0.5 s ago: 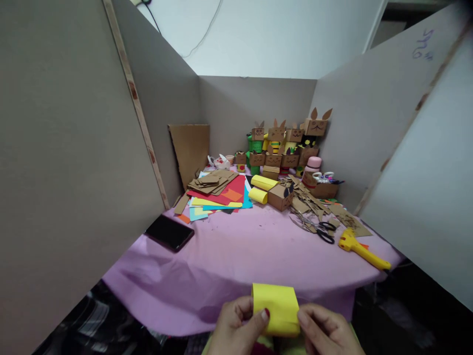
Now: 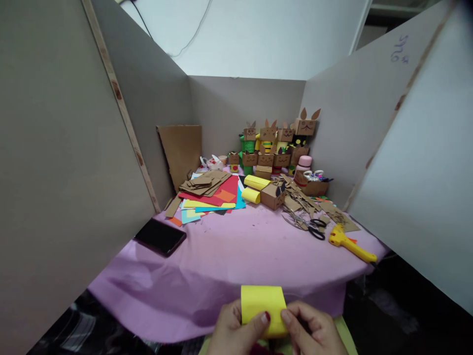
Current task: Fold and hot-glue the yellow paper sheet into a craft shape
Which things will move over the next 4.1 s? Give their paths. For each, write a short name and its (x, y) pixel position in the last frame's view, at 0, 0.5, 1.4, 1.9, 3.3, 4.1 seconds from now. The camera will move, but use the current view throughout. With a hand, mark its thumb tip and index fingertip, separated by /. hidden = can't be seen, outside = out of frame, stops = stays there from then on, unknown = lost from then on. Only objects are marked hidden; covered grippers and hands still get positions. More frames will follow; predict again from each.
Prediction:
yellow paper sheet: (263, 309) (270, 304) (267, 247) (269, 251) (262, 251) (265, 253)
left hand: (270, 316)/(274, 316) (262, 303)/(270, 313) (260, 247)/(262, 237) (266, 267)/(274, 245) (276, 227)/(277, 231) (264, 236)/(270, 234)

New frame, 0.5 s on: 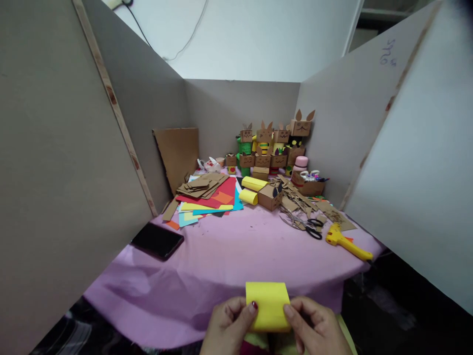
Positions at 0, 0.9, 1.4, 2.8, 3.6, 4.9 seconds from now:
yellow paper sheet: (268, 306) (265, 248) (267, 252) (261, 253) (263, 254) (266, 259)
left hand: (260, 305)/(268, 315) (258, 248)/(260, 238) (265, 269)/(272, 246) (274, 228)/(275, 232) (262, 237)/(268, 235) (264, 259)/(273, 242)
right hand: (282, 303)/(285, 327) (272, 245)/(276, 255) (271, 246)/(276, 254) (271, 253)/(276, 256) (271, 250)/(273, 255) (277, 257)/(274, 264)

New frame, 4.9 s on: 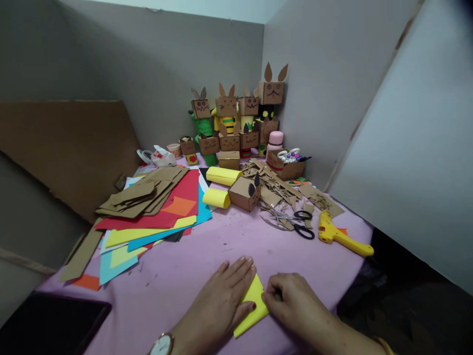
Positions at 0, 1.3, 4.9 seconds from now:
yellow paper sheet: (253, 304) (254, 303) (246, 294)
right hand: (268, 295)/(265, 307) (270, 307)/(256, 289) (273, 315)/(267, 294)

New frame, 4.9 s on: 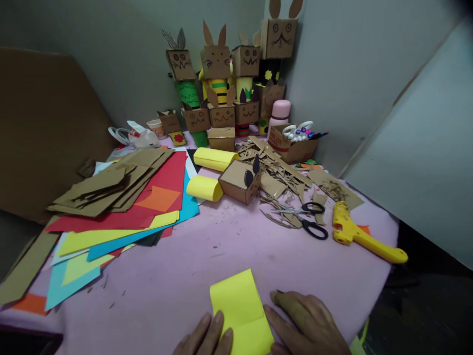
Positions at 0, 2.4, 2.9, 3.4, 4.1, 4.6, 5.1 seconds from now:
yellow paper sheet: (240, 314) (246, 317) (247, 309) (248, 313) (246, 321) stops
right hand: (274, 345)/(266, 312) (276, 340)/(264, 316) (275, 339)/(266, 311) (277, 345)/(267, 314) outside/(257, 319) outside/(254, 325) (260, 321)/(259, 327)

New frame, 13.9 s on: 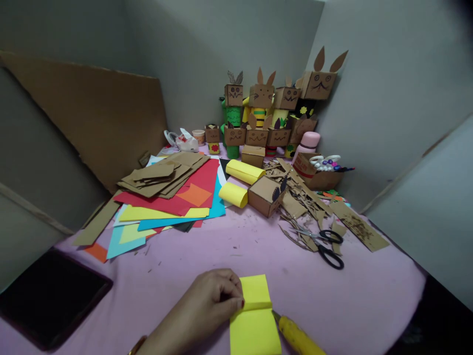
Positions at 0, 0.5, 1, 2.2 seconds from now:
yellow paper sheet: (253, 316) (255, 306) (256, 297) (254, 317)
yellow hot glue gun: hidden (393, 284) (375, 264) (384, 275)

